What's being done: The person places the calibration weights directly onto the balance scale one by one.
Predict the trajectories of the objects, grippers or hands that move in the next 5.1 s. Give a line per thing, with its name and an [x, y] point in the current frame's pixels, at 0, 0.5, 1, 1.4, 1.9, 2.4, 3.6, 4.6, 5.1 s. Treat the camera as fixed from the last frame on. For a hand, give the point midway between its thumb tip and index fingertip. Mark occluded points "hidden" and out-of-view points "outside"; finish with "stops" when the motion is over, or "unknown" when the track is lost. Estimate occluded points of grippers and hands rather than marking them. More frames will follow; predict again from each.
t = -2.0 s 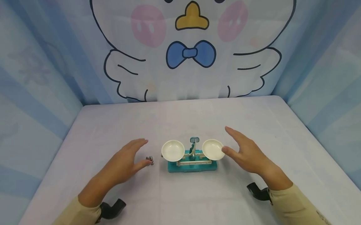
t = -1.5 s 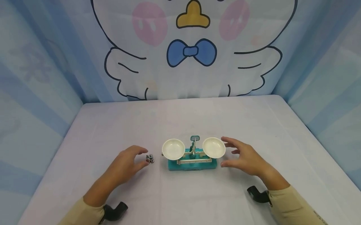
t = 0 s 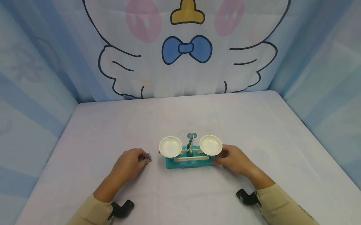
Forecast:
medium silver calibration weight: [145, 157] [145, 157] [151, 145] [162, 143] [169, 144] stops
medium silver calibration weight: [148, 155] [148, 155] [148, 155] hidden hidden hidden [148, 155] [158, 141] [175, 144]
left hand: [148, 160] [147, 158] [153, 145] [165, 144] [171, 144] [167, 142] [150, 155] [161, 141] [177, 144]

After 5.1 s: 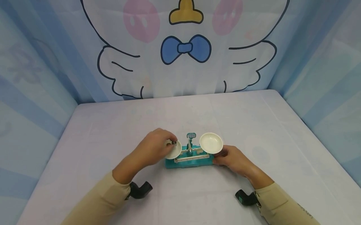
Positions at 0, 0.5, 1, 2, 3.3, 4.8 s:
tiny silver calibration weight: hidden hidden hidden hidden [145, 154] [166, 148]
left hand: [176, 144] [177, 145] [164, 145] [148, 152] [148, 154] [167, 148]

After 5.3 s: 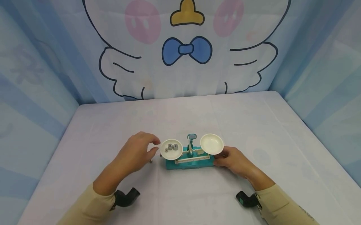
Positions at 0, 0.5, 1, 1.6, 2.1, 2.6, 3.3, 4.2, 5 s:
small silver calibration weight: [151, 161] [151, 161] [151, 161] [150, 159] [151, 154] [159, 151] [171, 151] stops
left hand: [160, 147] [152, 151] [152, 159] [154, 160] [154, 155] [162, 151] [174, 152] [175, 152] [154, 148]

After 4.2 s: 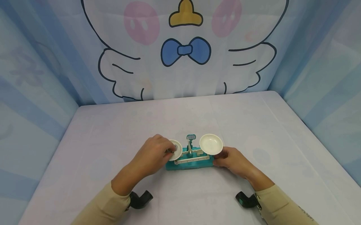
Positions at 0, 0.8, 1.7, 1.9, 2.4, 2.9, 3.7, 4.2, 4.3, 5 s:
large silver calibration weight: hidden hidden [126, 171] [126, 171] [125, 171] [125, 171] [142, 155] [170, 139] [176, 138] [210, 139]
left hand: [175, 153] [153, 149] [130, 165] [129, 168] [129, 171] [129, 172] [145, 156] [172, 141] [179, 139] [212, 139]

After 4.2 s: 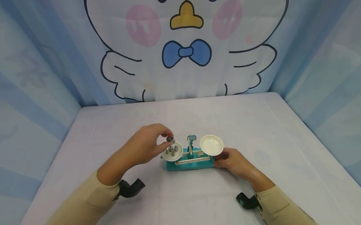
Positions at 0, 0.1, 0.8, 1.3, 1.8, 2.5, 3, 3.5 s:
large silver calibration weight: [170, 140] [177, 139] [210, 139] [213, 142] [211, 145] stops
left hand: [173, 142] [179, 140] [213, 140] [215, 141] [214, 141] [213, 141] [195, 136] [176, 139]

